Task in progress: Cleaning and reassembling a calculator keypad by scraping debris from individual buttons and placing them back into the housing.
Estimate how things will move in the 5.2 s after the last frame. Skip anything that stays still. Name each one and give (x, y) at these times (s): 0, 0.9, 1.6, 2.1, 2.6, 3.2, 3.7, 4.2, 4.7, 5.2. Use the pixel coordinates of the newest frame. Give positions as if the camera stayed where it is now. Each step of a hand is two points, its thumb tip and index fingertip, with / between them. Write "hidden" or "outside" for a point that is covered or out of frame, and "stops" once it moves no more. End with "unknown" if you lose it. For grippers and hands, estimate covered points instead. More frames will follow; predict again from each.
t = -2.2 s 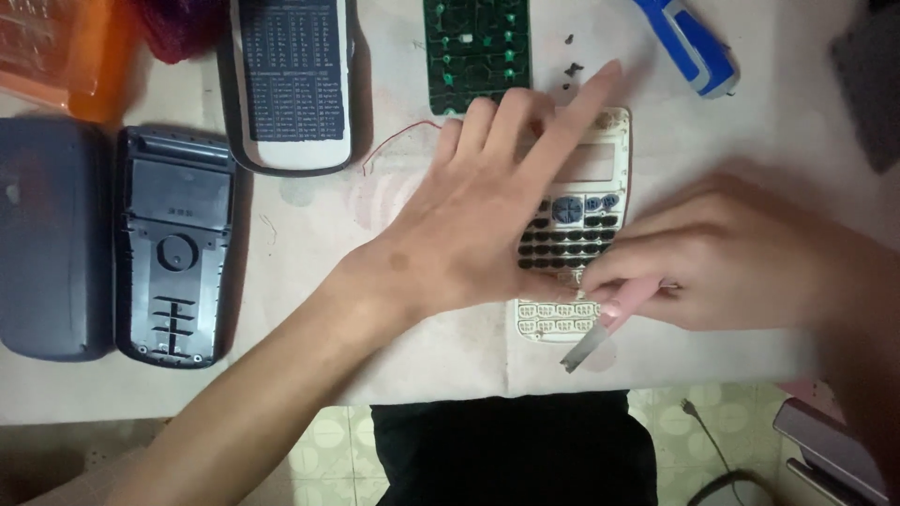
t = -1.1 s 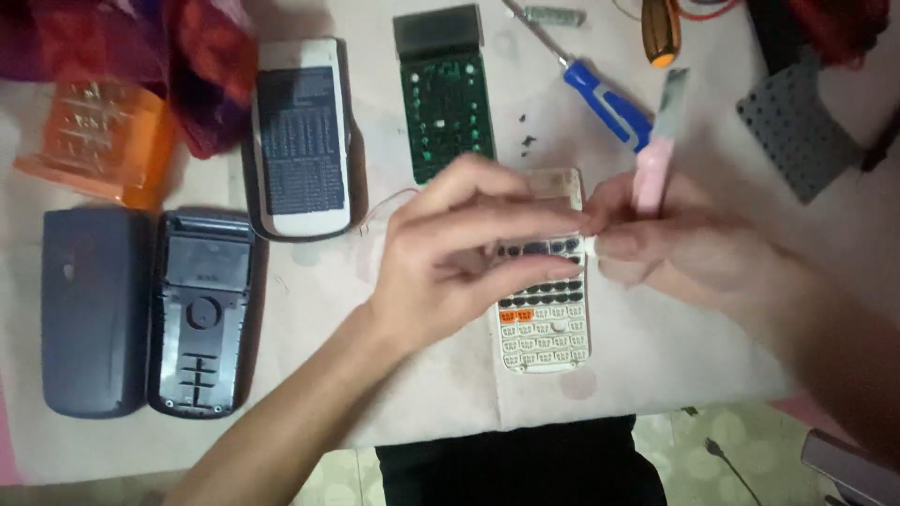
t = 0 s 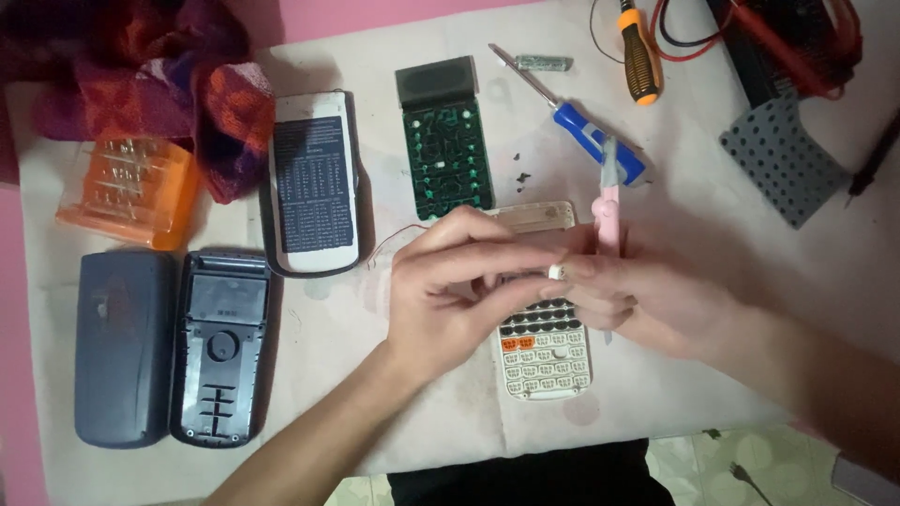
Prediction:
pink-handled metal scraper: (607, 218) (554, 271) (641, 249) (646, 317) (638, 288) (597, 321) (600, 296) (588, 328) (582, 345) (580, 339)
small white calculator button: (557, 271) (521, 263) (489, 227) (527, 254) (560, 277) (549, 306) (548, 277) (553, 322) (554, 333) (556, 342)
left hand: (556, 285)/(550, 247) (525, 263)/(516, 241) (485, 235)/(494, 230) (557, 304)/(548, 292) (543, 280)/(547, 267) (548, 305)/(548, 305) (542, 278)/(540, 288) (516, 245)/(499, 251) (504, 235)/(494, 238) (514, 242)/(500, 244)
right hand: (571, 264)/(555, 265) (561, 266)/(575, 309) (577, 293)/(570, 247) (577, 311)/(565, 278) (555, 293)/(570, 261) (549, 313)/(565, 299) (541, 282)/(557, 265) (565, 331)/(563, 329) (567, 369)/(575, 358) (566, 345)/(572, 347)

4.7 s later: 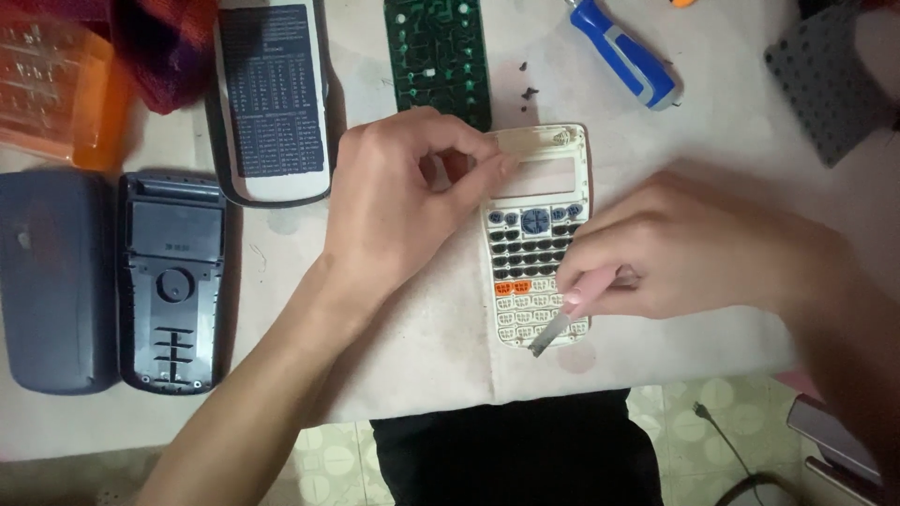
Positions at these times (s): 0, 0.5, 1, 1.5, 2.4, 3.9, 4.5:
pink-handled metal scraper: (588, 291) (587, 285) (607, 303) (610, 308) (602, 311) (591, 290) (595, 285)
small white calculator button: (560, 276) (562, 288) (564, 299) stops
left hand: (510, 162)/(497, 166) (519, 172)/(503, 174) (509, 171)/(497, 175) (514, 171)/(499, 176) (508, 174)/(497, 171) (564, 280)/(549, 204) (578, 303)/(559, 229)
right hand: (569, 317)/(579, 305) (570, 291)/(577, 293) (608, 288)/(596, 315) (599, 292)/(582, 313) (600, 283)/(635, 312) (590, 306)/(600, 307) (592, 302)/(604, 301)

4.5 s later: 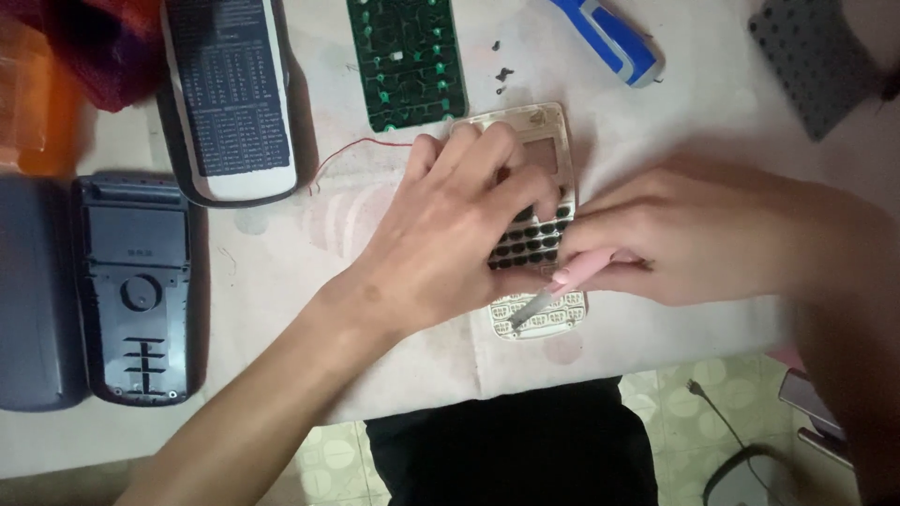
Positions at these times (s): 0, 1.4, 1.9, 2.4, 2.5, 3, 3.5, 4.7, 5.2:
pink-handled metal scraper: (579, 270) (581, 283) (574, 287) (595, 264) (623, 251) (668, 203) (727, 4) (622, 101) (553, 156)
small white calculator button: hidden hidden hidden hidden hidden hidden (469, 325) (499, 52) (505, 66)
left hand: (561, 290)/(539, 214) (549, 282)/(544, 221) (555, 284)/(546, 221) (571, 299)/(563, 231) (575, 324)/(576, 218) (643, 291)/(630, 280) (479, 176)/(457, 146) (478, 49)/(496, 44) (499, 83)/(508, 109)
right hand: (577, 287)/(589, 286) (583, 287)/(600, 300) (581, 283)/(601, 291) (587, 293)/(588, 275) (613, 283)/(597, 278) (657, 311)/(654, 296) (677, 57)/(683, 91) (657, 130)/(593, 91) (564, 167)/(520, 157)

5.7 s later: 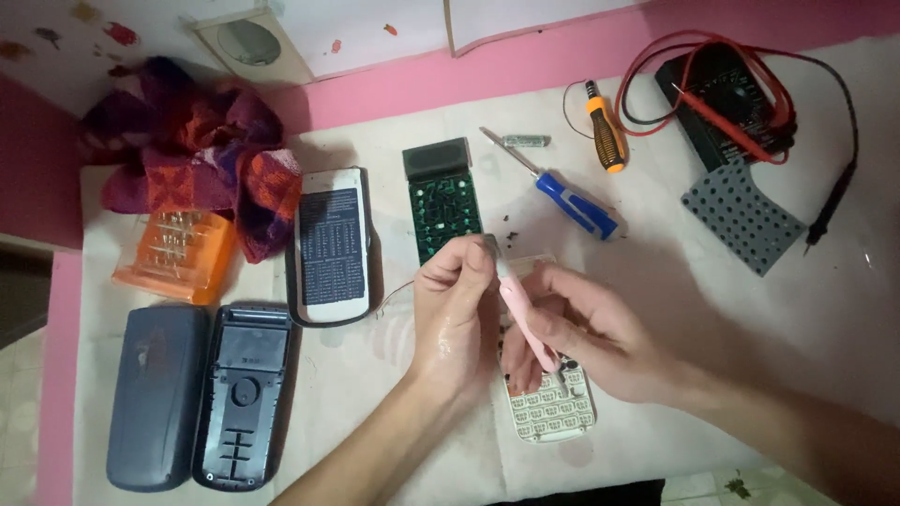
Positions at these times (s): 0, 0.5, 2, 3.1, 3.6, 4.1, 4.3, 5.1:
pink-handled metal scraper: (522, 311) (523, 307) (596, 316) (590, 369) (579, 367) (571, 352) (570, 345) (585, 304)
small white calculator button: (487, 247) (474, 241) (551, 312) hidden hidden hidden hidden (569, 364)
left hand: (478, 251)/(493, 277) (457, 243)/(481, 265) (530, 313)/(540, 294) (481, 253)/(484, 252) (486, 254)/(493, 250) (494, 249)/(492, 252) (500, 249)/(496, 248) (495, 254)/(489, 240)
right hand: (529, 316)/(509, 318) (533, 318)/(515, 319) (545, 320)/(550, 305) (578, 396)/(594, 393) (567, 383)/(621, 353) (578, 381)/(618, 340) (581, 382)/(622, 340) (568, 367)/(620, 337)

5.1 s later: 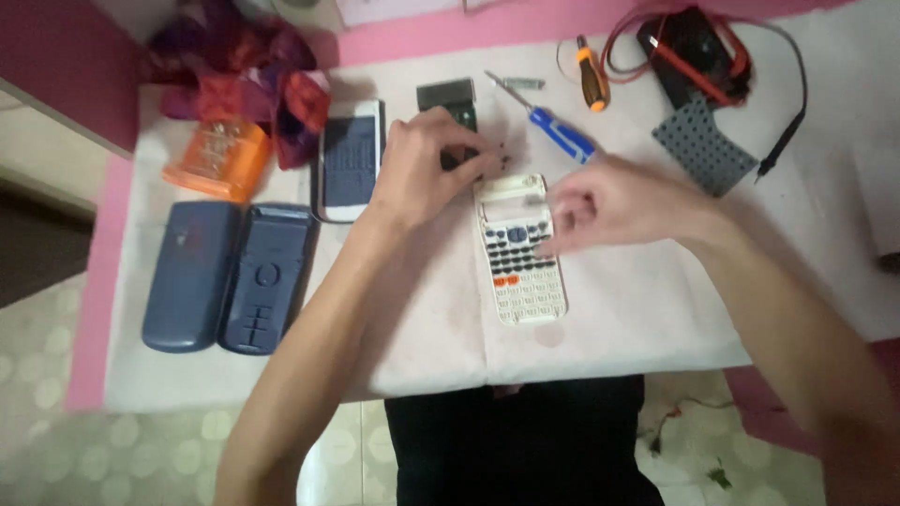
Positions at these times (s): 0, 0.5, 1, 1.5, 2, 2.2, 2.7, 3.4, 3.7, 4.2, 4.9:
pink-handled metal scraper: (567, 207) (585, 124) (610, 102) (601, 228) (616, 237) (615, 245) (608, 249) (585, 245) (612, 198) (571, 128) (526, 149)
white calculator front housing: (519, 249) (519, 249) (529, 230) (537, 199) (539, 201) (541, 198) (539, 202) (538, 199) (538, 200) (531, 185) (531, 185)
small white calculator button: hidden hidden hidden hidden hidden hidden hidden hidden hidden (536, 166) (481, 145)
left hand: (493, 163)/(489, 151) (511, 360)/(481, 232) (518, 305)/(512, 203) (531, 277)/(536, 182) (525, 269)/(519, 224) (528, 261)/(517, 227) (542, 276)/(526, 219) (542, 267)/(541, 248) (549, 274)/(548, 245) (531, 178)/(523, 132) (483, 150)/(480, 138)
right hand: (550, 263)/(594, 234) (565, 142)/(592, 135) (574, 111)/(597, 99) (590, 234)/(568, 236) (593, 252)/(579, 241) (589, 250)/(573, 240) (578, 250)/(571, 244) (572, 238)/(573, 237) (591, 191)/(586, 190) (543, 159)/(552, 157) (532, 157)/(498, 174)

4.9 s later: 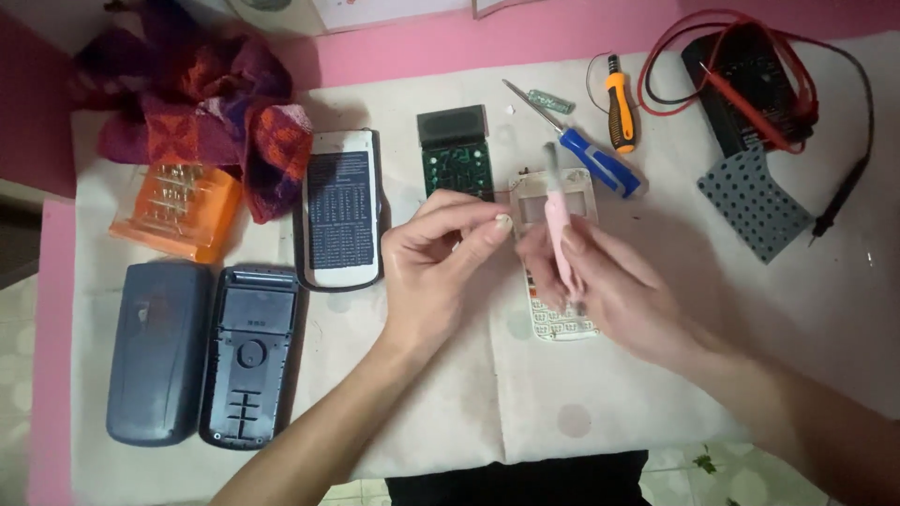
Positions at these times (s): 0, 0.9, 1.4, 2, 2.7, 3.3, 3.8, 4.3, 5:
pink-handled metal scraper: (558, 225) (521, 281) (523, 280) (600, 280) (603, 288) (630, 339) (641, 347) (666, 207) (689, 208)
small white calculator button: (503, 221) (477, 215) (458, 205) (514, 238) (567, 269) (598, 313) (598, 313) hidden hidden
left hand: (505, 228)/(502, 211) (474, 223)/(484, 221) (453, 216)/(465, 224) (539, 261)/(545, 256) (528, 262)/(535, 264) (531, 265)/(529, 267) (530, 266)/(532, 270) (583, 307)/(573, 318) (594, 320)/(579, 312)
right hand: (566, 237)/(521, 250) (522, 270)/(541, 351) (529, 272)/(533, 343) (577, 238)/(556, 242) (571, 277)/(586, 260) (613, 315)/(610, 307) (610, 326)/(615, 313) (624, 200)/(709, 230) (650, 205)/(742, 231)

